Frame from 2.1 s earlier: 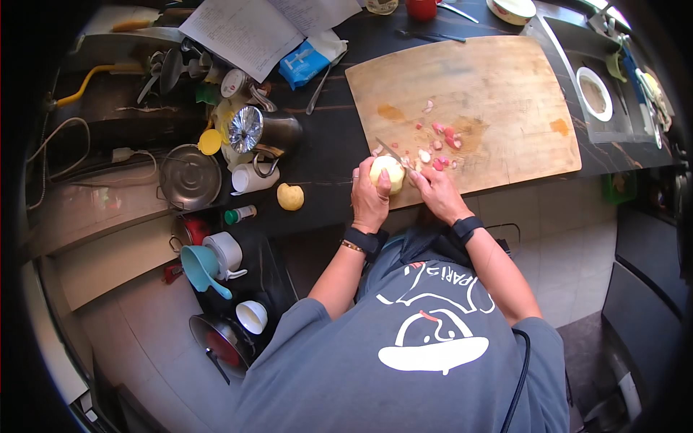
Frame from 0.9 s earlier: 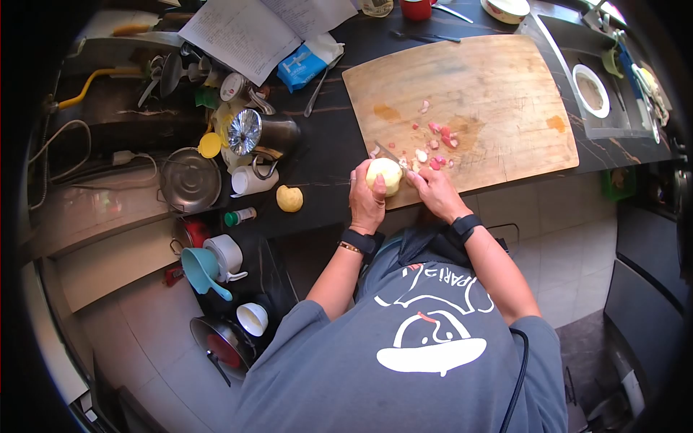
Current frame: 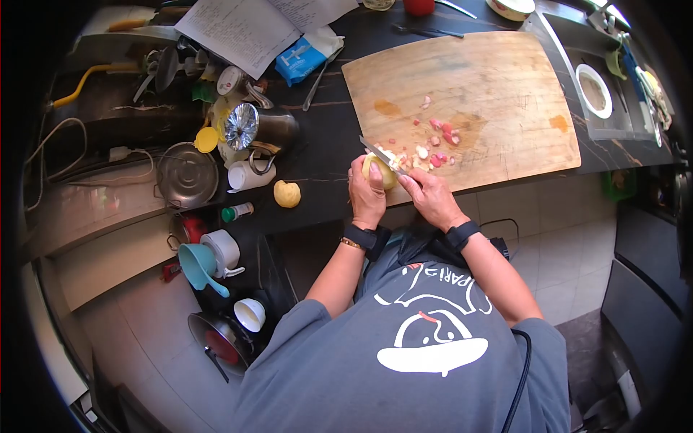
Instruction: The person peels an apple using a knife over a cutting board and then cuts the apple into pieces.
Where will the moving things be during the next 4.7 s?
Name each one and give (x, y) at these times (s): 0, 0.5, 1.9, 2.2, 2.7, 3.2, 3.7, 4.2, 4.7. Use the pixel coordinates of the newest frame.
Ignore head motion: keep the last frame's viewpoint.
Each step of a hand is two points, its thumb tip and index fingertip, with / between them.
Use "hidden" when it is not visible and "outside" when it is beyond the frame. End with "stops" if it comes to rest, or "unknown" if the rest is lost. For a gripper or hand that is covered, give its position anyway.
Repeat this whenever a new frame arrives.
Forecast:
large peeled apple: (379, 171) (381, 172) (378, 179) (378, 179) (384, 179) (376, 182) stops
knife with wooden handle: (396, 168) (406, 168) (395, 177) (396, 175) (408, 175) (397, 177) (396, 176) (395, 179) (392, 181)
left hand: (376, 163)/(371, 158) (376, 170)/(370, 157) (386, 179)/(372, 162) (388, 178)/(372, 162) (390, 187)/(376, 162) (391, 184)/(367, 164) (390, 182)/(364, 165) (391, 191)/(363, 165) (394, 192)/(366, 167)

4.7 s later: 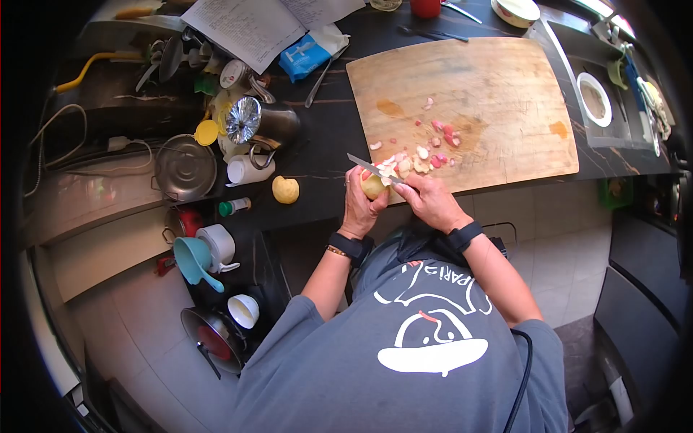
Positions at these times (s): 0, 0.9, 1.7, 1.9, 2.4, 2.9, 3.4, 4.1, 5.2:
large peeled apple: (375, 185) (378, 185) (382, 186) (383, 183) (384, 178) (389, 175) (379, 177) (380, 184) (378, 183)
knife with wooden handle: (392, 180) (398, 180) (407, 178) (400, 180) (402, 178) (410, 169) (404, 176) (401, 177) (398, 180)
left hand: (393, 191)/(366, 165) (393, 196)/(366, 165) (392, 201)/(368, 167) (396, 199)/(371, 162) (402, 192)/(374, 165) (405, 190)/(378, 156) (400, 188)/(373, 163) (393, 202)/(366, 165) (376, 181)/(375, 171)
right hand: (399, 186)/(402, 189) (402, 184)/(408, 191) (407, 179)/(411, 185) (406, 186)/(408, 187) (408, 188)/(412, 188) (415, 175)/(415, 176) (407, 180)/(413, 187) (406, 181)/(412, 189) (403, 188)/(410, 191)

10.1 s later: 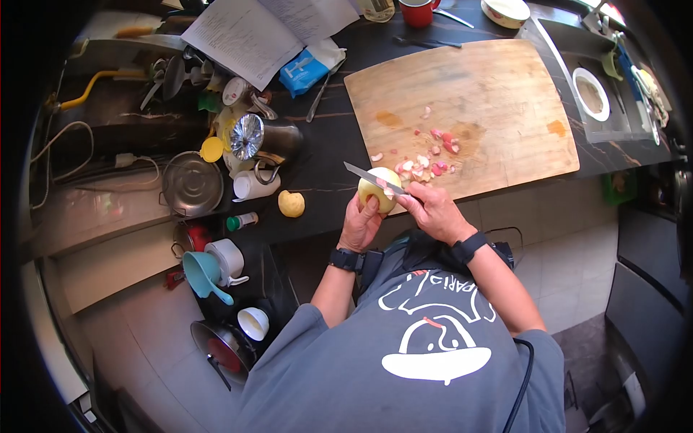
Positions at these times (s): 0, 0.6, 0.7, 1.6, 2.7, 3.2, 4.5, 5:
large peeled apple: (379, 189) (377, 193) (375, 194) (371, 193) (375, 194) (370, 199) (378, 211) (376, 210)
knife with wooden handle: (397, 191) (400, 186) (397, 187) (394, 194) (396, 188) (394, 196) (403, 204) (398, 206)
left hand: (373, 197)/(380, 179) (370, 200)/(378, 180) (369, 202)/(375, 181) (358, 204)/(374, 180) (364, 206)/(376, 178) (362, 218)/(372, 180) (367, 232)/(382, 189) (362, 222)/(378, 190)
right hand: (399, 197)/(407, 199) (403, 193)/(410, 196) (402, 191)/(411, 198) (397, 202)/(401, 202) (400, 195)/(405, 196) (400, 204)/(403, 205) (404, 211)/(412, 209) (401, 214)/(407, 212)

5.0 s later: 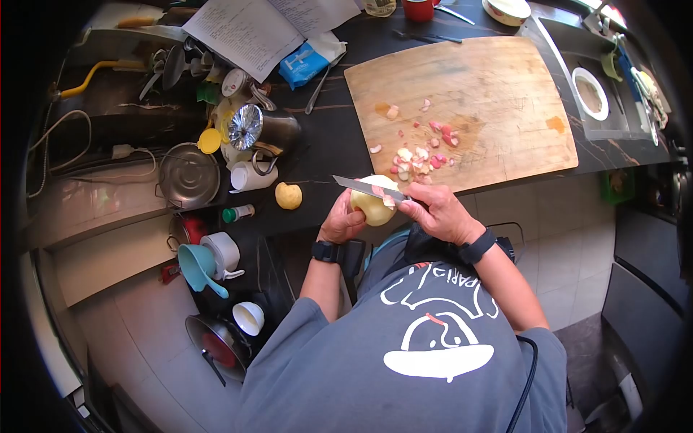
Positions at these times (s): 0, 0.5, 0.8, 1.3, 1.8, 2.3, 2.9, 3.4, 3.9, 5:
large peeled apple: (375, 200) (374, 198) (378, 196) (373, 180) (365, 184) (362, 185) (374, 177) (371, 182) (375, 180) (380, 176)
knife with wooden handle: (397, 196) (397, 195) (399, 191) (407, 178) (393, 187) (395, 187) (413, 169) (429, 187) (437, 181) (444, 179)
left hand: (360, 212)/(376, 180) (360, 215)/(377, 177) (362, 211)/(380, 174) (355, 192)/(378, 165) (336, 197)/(369, 165) (331, 198)/(370, 168) (362, 177)/(369, 166) (354, 171)/(369, 162) (356, 166)/(373, 159) (364, 160)/(380, 151)
right hand: (400, 204)/(406, 202) (401, 203)/(403, 202) (403, 201)/(406, 199) (410, 185)/(413, 187) (395, 197)/(396, 191) (398, 191)/(402, 192) (417, 181)/(415, 178) (434, 187)/(442, 189) (442, 181)/(453, 181) (447, 176)/(459, 178)

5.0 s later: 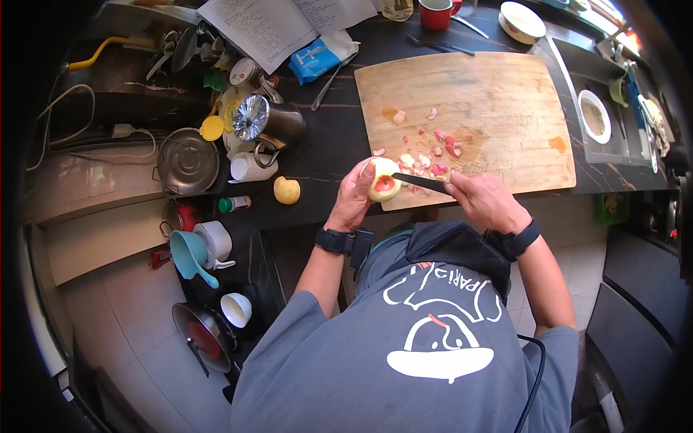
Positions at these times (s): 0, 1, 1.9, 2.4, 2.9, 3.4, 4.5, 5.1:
large peeled apple: (382, 180) (371, 157) (378, 164) (380, 165) (375, 164) (374, 164) (379, 169) (384, 181)
knife with wooden handle: (445, 188) (426, 201) (425, 209) (423, 214) (419, 215) (423, 215) (442, 192) (434, 201)
left hand: (368, 163)/(384, 155) (366, 153)/(360, 139) (362, 160)/(381, 149) (369, 168)/(376, 149) (384, 174)/(367, 141) (382, 173)/(366, 143) (399, 184)/(372, 150) (381, 204)/(388, 159)
right hand: (449, 186)/(460, 189) (424, 187)/(431, 212) (424, 197)/(428, 223) (424, 201)/(426, 227) (419, 203)/(418, 226) (423, 202)/(424, 229) (443, 178)/(437, 188) (439, 202)/(445, 209)

